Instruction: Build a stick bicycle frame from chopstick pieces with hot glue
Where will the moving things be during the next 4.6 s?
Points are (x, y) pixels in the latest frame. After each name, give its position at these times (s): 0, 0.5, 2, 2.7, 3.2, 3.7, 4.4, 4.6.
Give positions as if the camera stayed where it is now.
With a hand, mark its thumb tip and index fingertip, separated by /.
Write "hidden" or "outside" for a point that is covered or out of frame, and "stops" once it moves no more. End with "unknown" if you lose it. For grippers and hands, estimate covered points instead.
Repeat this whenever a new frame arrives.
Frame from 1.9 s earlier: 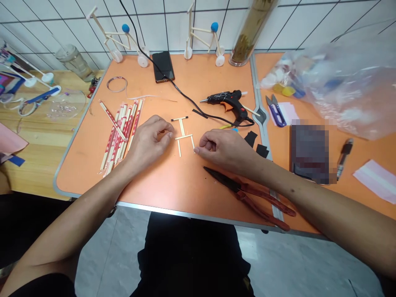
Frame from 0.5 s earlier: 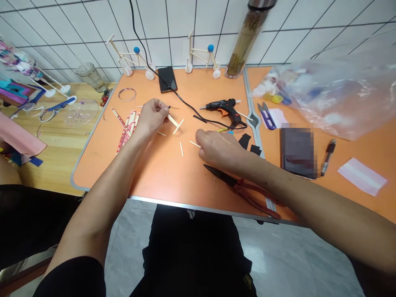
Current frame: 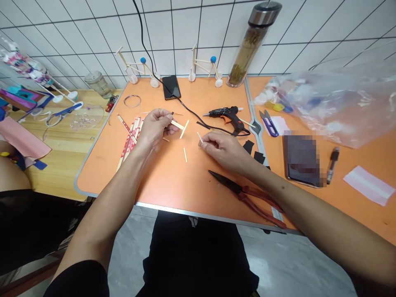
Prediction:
I-shaped chopstick frame with black tips: (177, 125) (190, 130) (186, 121) (187, 123) stops
short chopstick piece: (200, 138) (203, 133) (206, 137) (210, 130) stops
left hand: (175, 116)/(170, 116) (193, 115)/(179, 117) (194, 126)/(196, 124) (198, 127)/(198, 125) (201, 126)/(200, 124) stops
right hand: (202, 143)/(203, 150) (198, 141)/(199, 148) (209, 143)/(210, 149) (212, 136)/(211, 139) (214, 135)/(212, 141) stops

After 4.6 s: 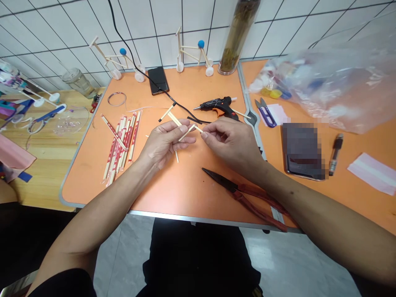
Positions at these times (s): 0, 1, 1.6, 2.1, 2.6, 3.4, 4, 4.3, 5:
I-shaped chopstick frame with black tips: (176, 121) (182, 127) (181, 126) (181, 127) (181, 127) (181, 127) (181, 128) (180, 129) (179, 130)
short chopstick piece: (200, 130) (202, 143) (201, 144) (200, 144) (201, 145) stops
left hand: (191, 125)/(189, 124) (195, 131)/(190, 130) (195, 133)/(190, 131) (195, 133)/(190, 133) (194, 133)/(191, 133) (196, 134)/(191, 133) (195, 134)/(191, 135) (196, 135)/(192, 138) (198, 138)/(192, 141)
right hand: (205, 134)/(205, 140) (195, 143)/(202, 145) (194, 145)/(199, 145) (194, 144)/(199, 146) (195, 144)/(198, 146) (195, 144)/(198, 146) (193, 144)/(198, 147) stops

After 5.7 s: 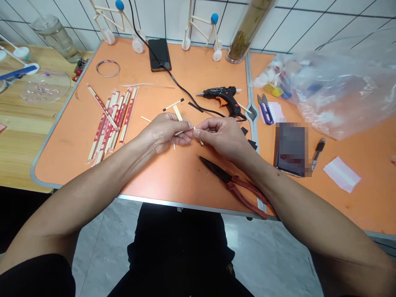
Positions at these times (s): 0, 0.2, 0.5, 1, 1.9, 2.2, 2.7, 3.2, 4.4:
short chopstick piece: (198, 135) (198, 135) (198, 135) (197, 133) (197, 134) (197, 135) (197, 135) (196, 134) (194, 126)

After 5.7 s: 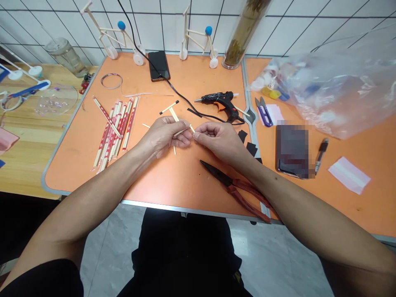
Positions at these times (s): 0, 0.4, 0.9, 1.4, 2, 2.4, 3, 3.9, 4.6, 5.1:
I-shaped chopstick frame with black tips: (175, 117) (173, 114) (170, 108) (177, 116) (194, 140) (195, 144) (198, 132) (191, 133) (187, 138) (186, 141)
short chopstick piece: (194, 131) (192, 129) (190, 122) (187, 116) (192, 112) (193, 113) (204, 107) (203, 105) (205, 114) (204, 117)
left hand: (193, 125)/(191, 131) (193, 121)/(190, 122) (188, 115)/(187, 110) (190, 120)/(191, 111) (191, 130)/(199, 120) (191, 133)/(202, 122) (182, 131)/(198, 103) (203, 117)/(195, 123) (205, 120)/(194, 128) (204, 129)/(192, 129)
right hand: (193, 136)/(194, 138) (193, 133)/(196, 135) (200, 121)/(203, 124) (198, 123)/(204, 132) (198, 132)/(203, 141) (193, 150)/(203, 149) (196, 142)/(204, 146) (189, 140)/(193, 147) (200, 116)/(202, 129) (197, 120)/(201, 130)

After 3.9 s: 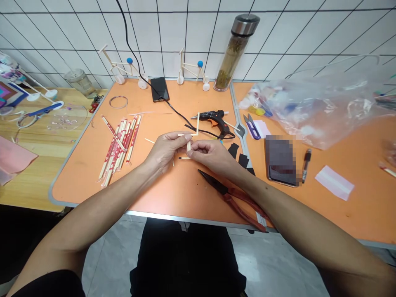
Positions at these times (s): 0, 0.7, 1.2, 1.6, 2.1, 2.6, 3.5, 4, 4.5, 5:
I-shaped chopstick frame with black tips: (189, 147) (186, 151) (185, 153) (185, 156) (184, 157) (183, 157) (184, 156) (179, 143) (168, 125) (157, 118)
short chopstick piece: (198, 124) (200, 131) (199, 133) (200, 137) (200, 138) (198, 138) (199, 136) (195, 125) (183, 110) (169, 101)
left hand: (198, 134)/(192, 138) (200, 136)/(191, 142) (200, 143)/(190, 143) (200, 147)/(191, 144) (194, 148)/(190, 144) (196, 149)/(189, 144) (197, 147)/(189, 142) (195, 136)/(185, 132) (178, 123)/(172, 120) (164, 117)/(161, 113)
right hand: (187, 153)/(191, 159) (196, 133)/(198, 143) (193, 136)/(198, 144) (191, 140)/(200, 148) (190, 141)/(198, 150) (188, 142)/(198, 149) (189, 141)/(198, 149) (206, 129)/(207, 133) (221, 128)/(222, 122) unknown

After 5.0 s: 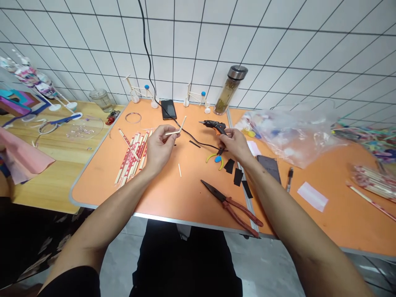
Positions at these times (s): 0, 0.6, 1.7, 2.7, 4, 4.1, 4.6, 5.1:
black hot glue gun: (219, 133) (225, 126) (211, 147) (210, 148) (207, 148) stops
left hand: (177, 135)/(175, 131) (174, 133)/(171, 130) (174, 130)/(171, 131) (177, 135)/(177, 135) (180, 138)/(180, 137) stops

